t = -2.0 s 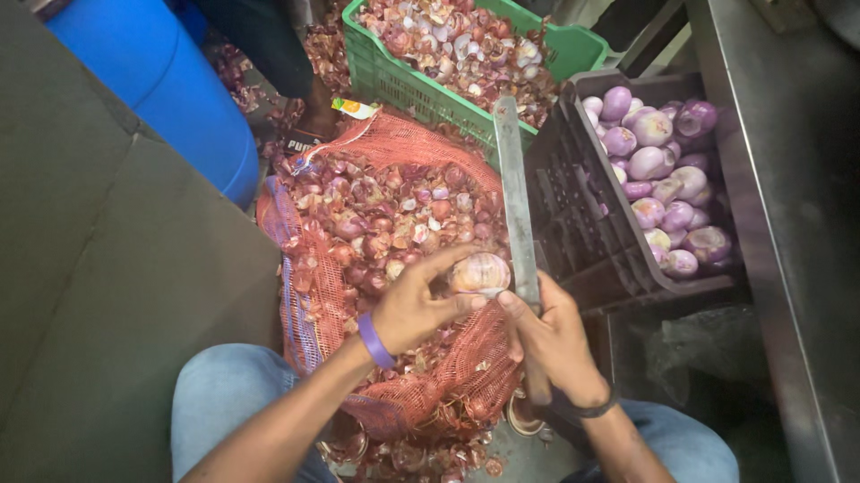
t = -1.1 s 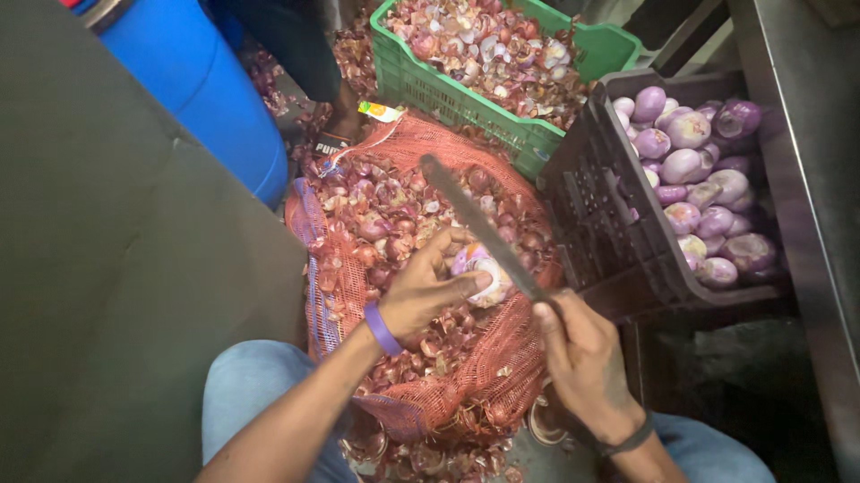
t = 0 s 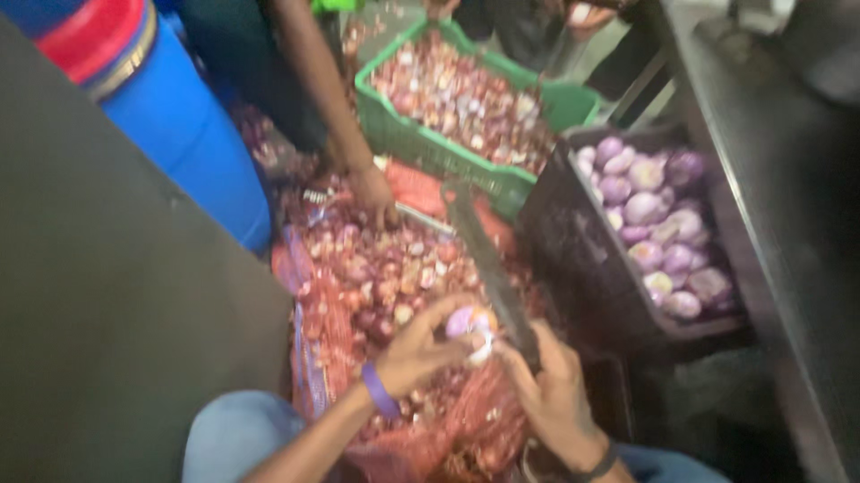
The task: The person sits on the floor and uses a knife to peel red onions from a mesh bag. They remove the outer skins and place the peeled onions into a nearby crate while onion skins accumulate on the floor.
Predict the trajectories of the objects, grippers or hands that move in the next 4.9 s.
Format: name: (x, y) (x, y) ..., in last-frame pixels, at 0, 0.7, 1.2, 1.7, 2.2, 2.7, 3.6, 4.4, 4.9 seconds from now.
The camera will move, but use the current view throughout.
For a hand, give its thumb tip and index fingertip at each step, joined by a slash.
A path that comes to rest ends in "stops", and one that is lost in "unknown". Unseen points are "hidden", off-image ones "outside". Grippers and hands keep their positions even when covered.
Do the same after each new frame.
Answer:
long steel knife: (497, 288) (475, 282) (499, 274) (492, 280) (502, 276) (452, 289) (495, 275) (476, 281) (516, 264)
pale purple onion: (470, 330) (464, 308) (464, 310) (465, 309) (466, 314) (462, 313) (455, 308) (454, 303) (469, 327)
left hand: (474, 342)/(478, 300) (471, 328)/(471, 289) (471, 335)/(473, 297) (469, 334)/(470, 291) (465, 336)/(473, 295) (466, 336)/(468, 300) (461, 330)/(467, 286) (462, 329)/(460, 284) (472, 356)/(472, 299)
right hand: (503, 345)/(512, 333) (511, 330)/(519, 335) (508, 322)/(517, 322) (514, 324)/(519, 319) (499, 326)/(503, 326) (499, 331)/(511, 334) (499, 323)/(509, 334) (500, 320)/(511, 334) (499, 316)/(499, 316)

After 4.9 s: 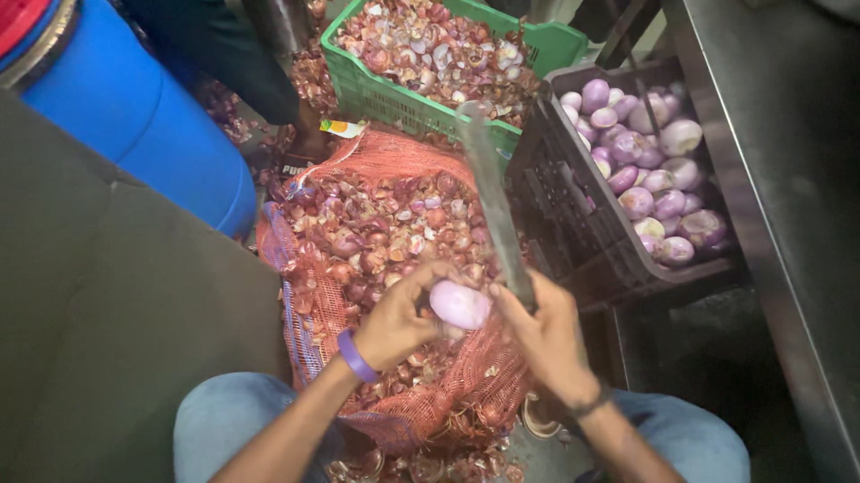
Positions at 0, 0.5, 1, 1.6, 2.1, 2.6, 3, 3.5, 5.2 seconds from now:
long steel knife: (503, 235) (451, 257) (485, 248) (458, 261) (486, 245) (470, 251) (473, 252) (463, 251) (526, 300)
pale purple onion: (460, 305) (446, 284) (456, 295) (449, 292) (456, 302) (452, 281) (449, 285) (449, 289) hidden
left hand: (466, 333)/(461, 275) (450, 289)/(454, 260) (456, 299)/(467, 274) (459, 302)/(464, 276) (468, 318)/(473, 285) (448, 284)/(461, 249) (432, 271)/(459, 251) (453, 296)/(467, 269) unknown
right hand: (490, 291)/(490, 290) (489, 302)/(504, 315) (508, 282)/(519, 290) (498, 301)/(511, 308) (494, 304)/(499, 304) (502, 299)/(514, 309) (502, 302)/(510, 311) (498, 299)/(498, 312) (549, 335)/(550, 314)

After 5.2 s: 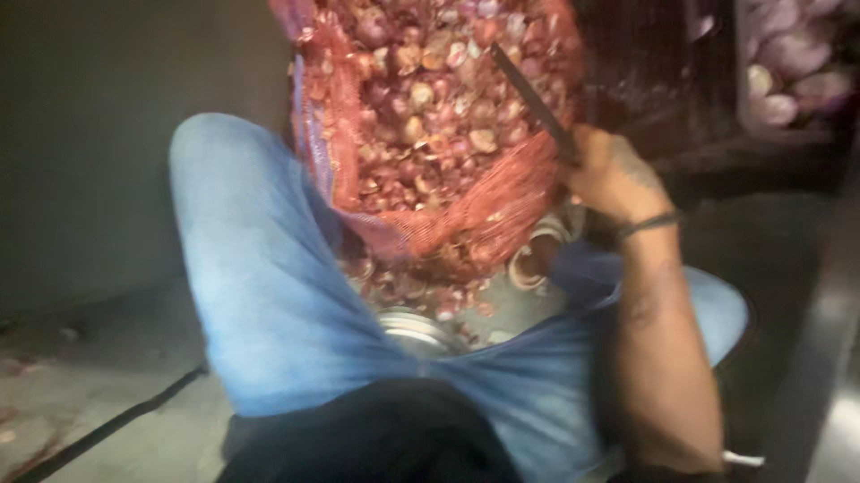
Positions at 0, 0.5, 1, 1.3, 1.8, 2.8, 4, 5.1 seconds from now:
long steel knife: (551, 123) (543, 135) (560, 148) (587, 128) (630, 112) (565, 65) (515, 73) (529, 49)
red onion with papery skin: hidden hidden hidden hidden hidden (496, 151) (466, 70) (463, 32)
right hand: (562, 165)/(571, 146) (555, 175)/(568, 163) (568, 180)/(582, 182) (590, 171)/(606, 188) (623, 152)/(646, 149) (545, 129)/(566, 119) (510, 127)/(496, 145) (491, 119)/(514, 111)

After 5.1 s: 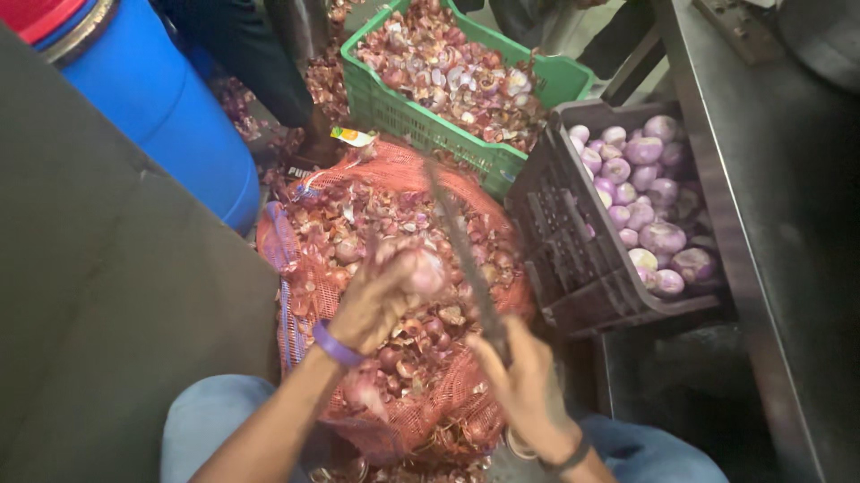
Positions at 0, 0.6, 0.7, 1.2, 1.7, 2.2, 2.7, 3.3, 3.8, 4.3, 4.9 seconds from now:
long steel knife: (477, 282) (499, 261) (480, 262) (473, 299) (467, 317) (433, 336) (483, 267) (469, 265) (504, 253) (502, 256) (512, 257)
red onion with papery skin: (422, 272) (477, 304) (463, 311) (434, 315) (436, 315) (437, 295) (447, 281) (458, 289) (462, 294) (471, 307) (473, 316)
left hand: (416, 267)/(403, 241) (456, 326)/(454, 270) (472, 328)/(471, 282) (421, 270)/(454, 293) (411, 264)/(441, 276) (424, 265)/(454, 274) (433, 278)/(439, 260) (447, 279)/(477, 270) (454, 289)/(475, 279) (451, 292)/(478, 318) (482, 354)/(475, 301)
right hand: (459, 340)/(476, 330) (466, 339)/(498, 289) (463, 344)/(495, 298) (476, 347)/(472, 359) (466, 366)/(467, 384) (441, 386)/(428, 390) (467, 344)/(493, 312) (478, 331)/(488, 329) (502, 318)/(501, 329) (484, 328)/(492, 294) (495, 323)/(501, 304)

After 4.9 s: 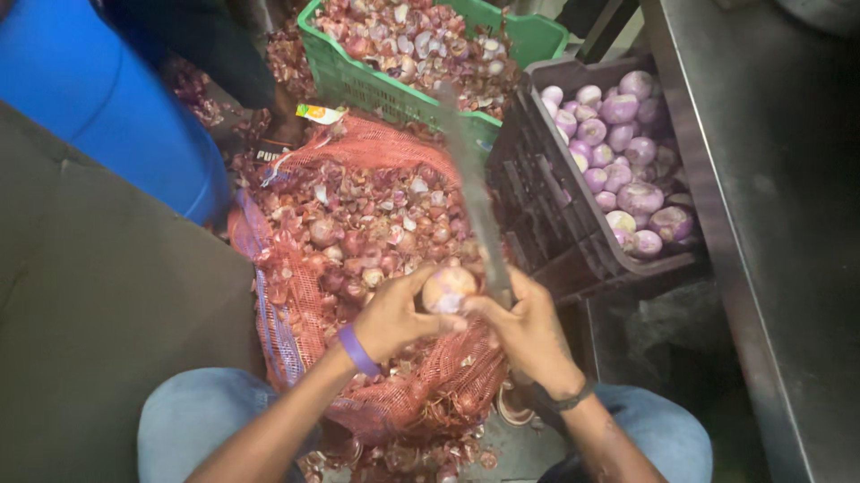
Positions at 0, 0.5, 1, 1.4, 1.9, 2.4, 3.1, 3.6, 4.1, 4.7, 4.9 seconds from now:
long steel knife: (485, 228) (441, 251) (462, 246) (492, 228) (477, 235) (476, 236) (439, 250) (457, 239) (458, 246) (476, 235) (473, 242)
red onion with papery skin: (449, 291) (432, 281) (428, 279) (437, 288) (442, 282) (435, 274) (425, 269) (416, 267) (415, 272) (440, 299) (433, 283)
left hand: (459, 329)/(451, 276) (445, 304)/(436, 271) (443, 308)/(436, 271) (435, 312)/(441, 262) (438, 308)/(443, 261) (430, 280)/(439, 255) (409, 256)/(432, 244) (398, 258)/(428, 253) (447, 303)/(413, 249) (461, 348)/(449, 275) (451, 321)/(446, 252)
right hand: (471, 297)/(477, 277) (468, 298)/(483, 297) (474, 286)/(485, 292) (475, 281)/(483, 281) (457, 299)/(469, 287) (460, 299)/(469, 286) (454, 312)/(464, 308) (470, 289)/(485, 294) (474, 289)/(490, 297) (471, 284)/(475, 281) (481, 283)/(494, 282)

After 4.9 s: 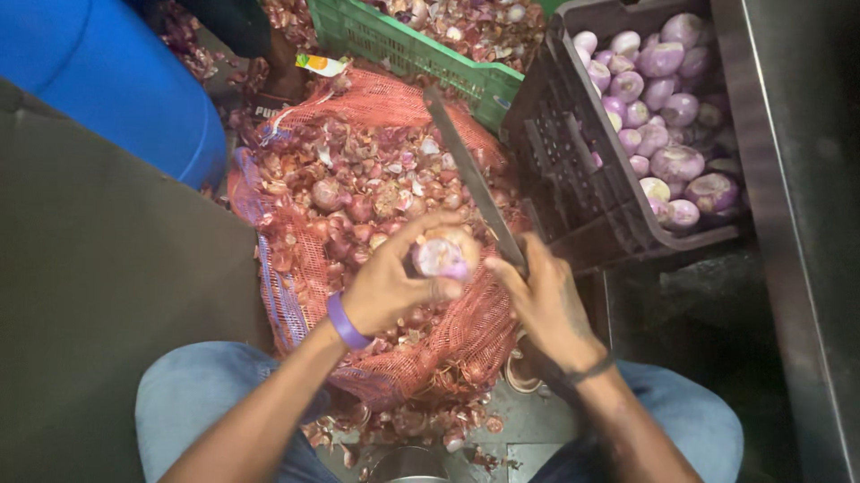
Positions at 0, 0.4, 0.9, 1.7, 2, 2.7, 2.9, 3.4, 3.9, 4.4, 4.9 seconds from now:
long steel knife: (489, 211) (469, 240) (494, 184) (465, 216) (475, 205) (473, 207) (502, 182) (450, 226) (484, 197) (484, 213) (490, 208)
red onion with papery skin: (445, 255) (433, 249) (448, 263) (430, 234) (441, 247) (443, 245) (445, 257) (437, 246) (443, 256) stops
left hand: (463, 297)/(459, 221) (452, 272)/(448, 229) (461, 295)/(459, 230) (438, 246)/(435, 207) (435, 248)/(450, 221) (432, 240)/(449, 220) (438, 251)/(451, 223) (451, 264)/(438, 218) (459, 283)/(445, 229) (454, 284)/(448, 222) (456, 289)/(456, 225)
right hand: (496, 255)/(510, 254) (489, 260)/(504, 271) (481, 262)/(492, 264) (491, 272)/(502, 283) (486, 248)/(499, 259) (484, 254)/(495, 257) (480, 258)/(485, 257) (484, 270)/(498, 277) (475, 270)/(478, 259) (493, 264)/(506, 266) (479, 268)/(485, 262)

